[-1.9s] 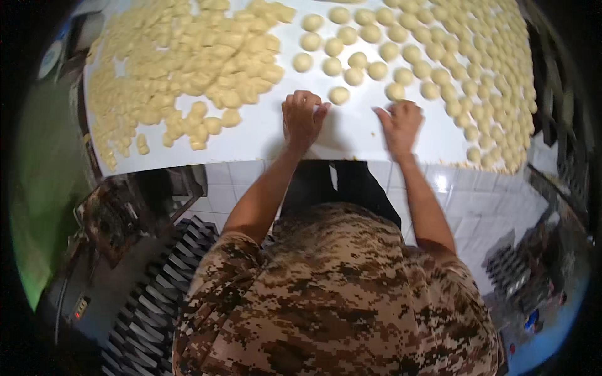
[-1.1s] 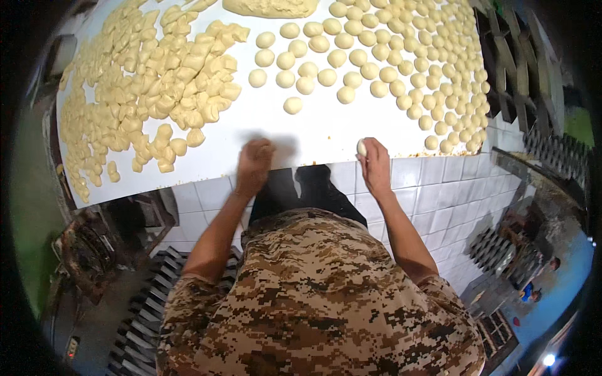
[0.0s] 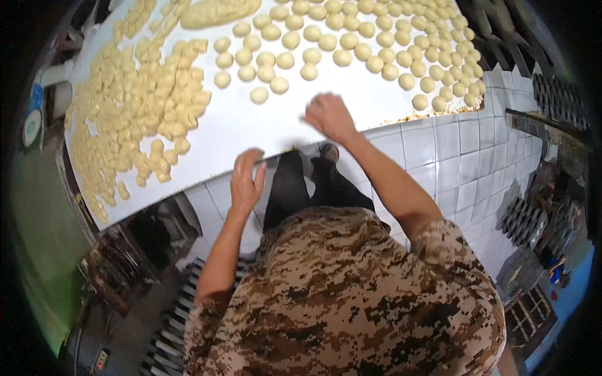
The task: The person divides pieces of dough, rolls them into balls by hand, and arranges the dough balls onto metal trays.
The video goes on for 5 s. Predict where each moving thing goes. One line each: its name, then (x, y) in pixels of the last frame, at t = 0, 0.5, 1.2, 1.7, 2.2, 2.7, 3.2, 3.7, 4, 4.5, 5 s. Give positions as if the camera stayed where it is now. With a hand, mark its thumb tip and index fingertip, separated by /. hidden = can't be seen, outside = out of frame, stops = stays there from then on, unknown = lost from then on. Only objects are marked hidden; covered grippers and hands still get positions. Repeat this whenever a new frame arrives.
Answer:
round dough ball: hidden hidden (332, 126) (335, 78) stops
bunch of dough balls: hidden hidden hidden hidden hidden (467, 61) (458, 53) (479, 62) (528, 82) hidden hidden
bunch of dough balls: hidden hidden hidden hidden hidden hidden (439, 81) (441, 82) (434, 75) (519, 17) hidden
left hand: (262, 164)/(259, 152) (266, 156)/(255, 141) (278, 216)/(270, 205) (291, 157)/(286, 145) (411, 128)/(417, 107) (440, 126)/(446, 104) (449, 107)/(448, 84) (447, 99)/(448, 76) (435, 86)/(437, 71) unknown
right hand: (303, 121)/(312, 114) (319, 135)/(326, 129) (341, 138)/(340, 116) (337, 107)/(347, 89) (438, 125)/(440, 122) (483, 94)/(484, 78) (463, 73)/(459, 43) (487, 68)/(478, 60) (543, 90)/(525, 67) unknown

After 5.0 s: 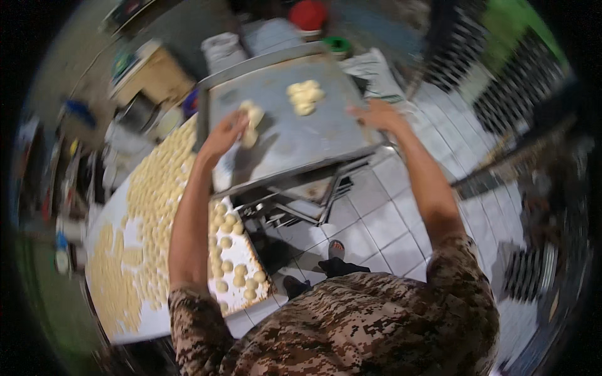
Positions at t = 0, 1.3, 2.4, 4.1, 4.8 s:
bunch of dough balls: (305, 96) (393, 263) (372, 265) stops
bunch of dough balls: (250, 122) (383, 236) (369, 244) stops
square metal tray with faint spots: (287, 118) (385, 247) (378, 256) stops
metal tray with black spots: hidden hidden (276, 148) (276, 148) (295, 138)
bunch of dough balls: hidden hidden hidden (327, 127) (309, 126)
left hand: (247, 123)/(246, 116) (259, 286)/(257, 273) (298, 298)/(294, 287) (241, 134)/(240, 118) (259, 129)/(260, 116)
right hand: (347, 113)/(369, 113) (368, 287)/(365, 289) (329, 281)/(329, 284) (319, 131)/(342, 112) (321, 177)/(324, 181)

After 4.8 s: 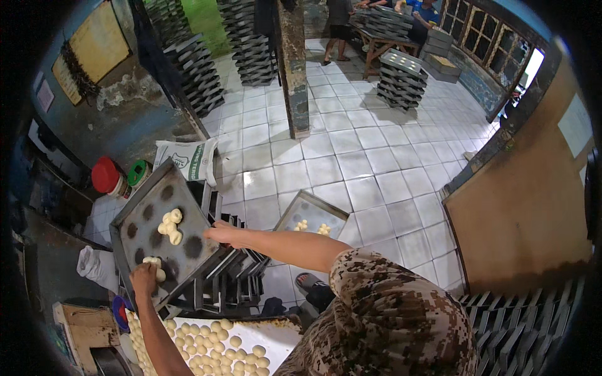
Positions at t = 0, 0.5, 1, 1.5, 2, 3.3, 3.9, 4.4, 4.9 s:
metal tray with black spots: (167, 235) (264, 244) (345, 236) (309, 228) stops
bunch of dough balls: (171, 226) (282, 233) (368, 233) (322, 224) (325, 218) stops
bunch of dough balls: (155, 268) (242, 271) (337, 255) (302, 242) (311, 234) stops
bunch of dough balls: hidden hidden hidden hidden hidden (279, 354) (175, 255) (169, 236) (175, 235)
bunch of dough balls: hidden hidden hidden hidden hidden outside outside (143, 294) (165, 258)
left hand: (153, 264)/(145, 257) (233, 265)/(217, 249) (314, 310)/(301, 300) (305, 328)/(289, 326) (309, 325)/(295, 323) outside outside (124, 304)/(126, 291) (202, 322)/(189, 321)
right hand: (207, 234)/(213, 235) (339, 268)/(333, 264) (403, 258)/(399, 255) (346, 237)/(342, 236) (358, 230)/(358, 233) (275, 356)/(273, 352) (168, 257)/(168, 246) (206, 238)/(204, 233) (210, 302)/(218, 306)

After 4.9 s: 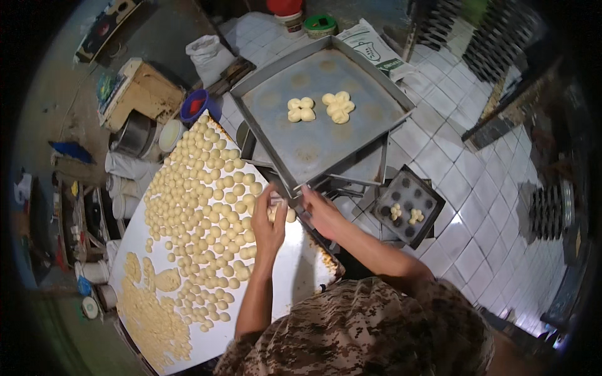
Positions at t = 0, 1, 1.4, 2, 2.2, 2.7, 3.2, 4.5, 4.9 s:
plain grey metal tray: (320, 111) (435, 233) (424, 207) (405, 206) stops
bunch of dough balls: (338, 106) (452, 242) (432, 214) (419, 215) (419, 215) (419, 215) hidden hidden hidden
bunch of dough balls: (301, 110) (429, 241) (418, 206) (403, 207) stops
bunch of dough balls: hidden hidden hidden hidden hidden hidden (261, 234) (347, 156) (337, 115)
bunch of dough balls: hidden hidden hidden hidden hidden (253, 274) (249, 273) (247, 188) (303, 120)
left hand: (284, 202)/(272, 187) (332, 264)/(322, 247) (321, 271)/(305, 255) (327, 272)/(313, 254) (335, 270)/(323, 253) (281, 289)/(258, 284) (270, 272)/(246, 267) (234, 184)/(238, 170) (308, 123)/(299, 111)
right hand: (305, 188)/(301, 195) (426, 304)/(421, 296) (409, 243)/(407, 241) (394, 247)/(396, 246) (384, 249)/(383, 248) (302, 251)/(298, 232) (267, 245)/(255, 234) (352, 147)/(349, 141) (352, 110)/(363, 105)

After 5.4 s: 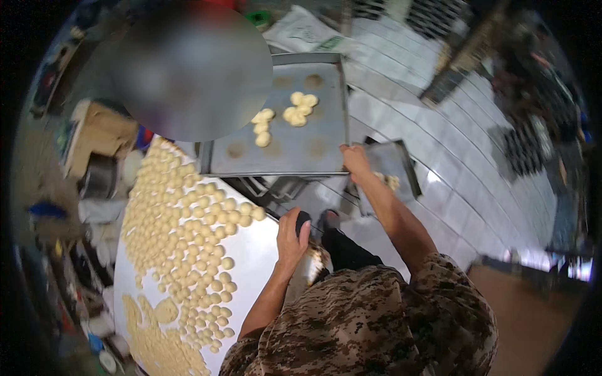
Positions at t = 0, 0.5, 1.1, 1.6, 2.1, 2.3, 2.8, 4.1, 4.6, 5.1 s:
metal tray with brown spots: (277, 118) (394, 198) (381, 177) stops
bunch of dough balls: (300, 108) (418, 210) (393, 182) (394, 182) (394, 182) (394, 182) (394, 182) (394, 182) (394, 182) hidden
bunch of dough balls: (262, 126) (389, 208) (373, 182) (376, 182) (376, 182) (376, 182) (376, 182) (376, 182) (376, 182) hidden
metal tray with dark grey spots: hidden hidden (260, 114) (260, 114) (260, 114) (260, 114) (260, 114) (266, 117) (304, 141) (387, 173)
bunch of dough balls: hidden hidden hidden hidden hidden (238, 228) (268, 227) (288, 105) (337, 127) (409, 173)
bunch of dough balls: hidden hidden hidden hidden hidden hidden (237, 305) (246, 144) (306, 166) (379, 186)
left hand: (307, 223)/(298, 208) (313, 243)/(298, 231) (303, 252)/(285, 242) (309, 251)/(294, 240) (275, 302)/(260, 299) (249, 331)/(231, 333) (237, 316)/(220, 309) (255, 160)/(242, 144) (300, 261)/(290, 248) (305, 263)/(288, 251)
right hand: (339, 147)/(339, 154) (428, 258)/(424, 259) (404, 212)/(401, 213) (394, 211)/(392, 211) (272, 260)/(263, 248) (238, 268)/(214, 258) (246, 256)/(247, 252) (259, 174)/(259, 181) (355, 208)/(350, 206) (396, 223)/(396, 222)

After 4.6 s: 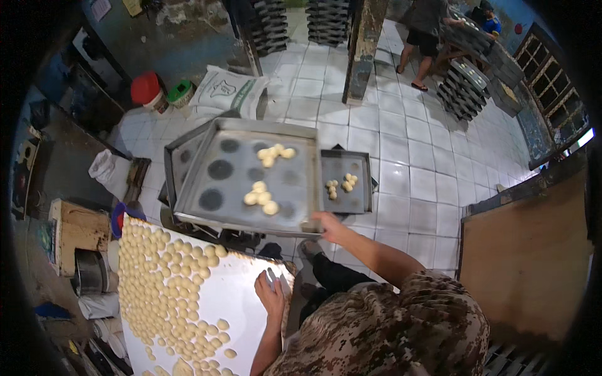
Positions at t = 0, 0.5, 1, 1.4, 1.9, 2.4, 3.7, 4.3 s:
metal tray with brown spots: (344, 181) (344, 181) (344, 181) (344, 181) (357, 201) hidden hidden hidden
metal tray with dark grey spots: (249, 176) (338, 177) (338, 185) (332, 188) (329, 188) (338, 185) stops
bunch of dough balls: (275, 154) (361, 168) (357, 177) (352, 181) (347, 179) (353, 181) hidden hidden
bunch of dough balls: (261, 197) (336, 192) (332, 197) (325, 202) (319, 198) (329, 195) stops
bunch of dough balls: hidden hidden hidden hidden hidden hidden (223, 253) (208, 161)
bunch of dough balls: hidden hidden hidden hidden hidden hidden (214, 330) (160, 257)
left hand: (277, 279)/(264, 270) (284, 281)/(264, 274) (283, 285)/(259, 282) (326, 267)/(303, 258) (329, 229)/(321, 227) (356, 253)/(353, 252) (221, 323)/(218, 325) (154, 261)/(157, 257)
right hand: (310, 216)/(306, 216) (362, 217)/(362, 216) (345, 219)/(345, 220) (368, 224)/(373, 227) (366, 223)/(367, 219) (399, 265)/(399, 264) (226, 253)/(219, 250) (215, 175)/(211, 160)

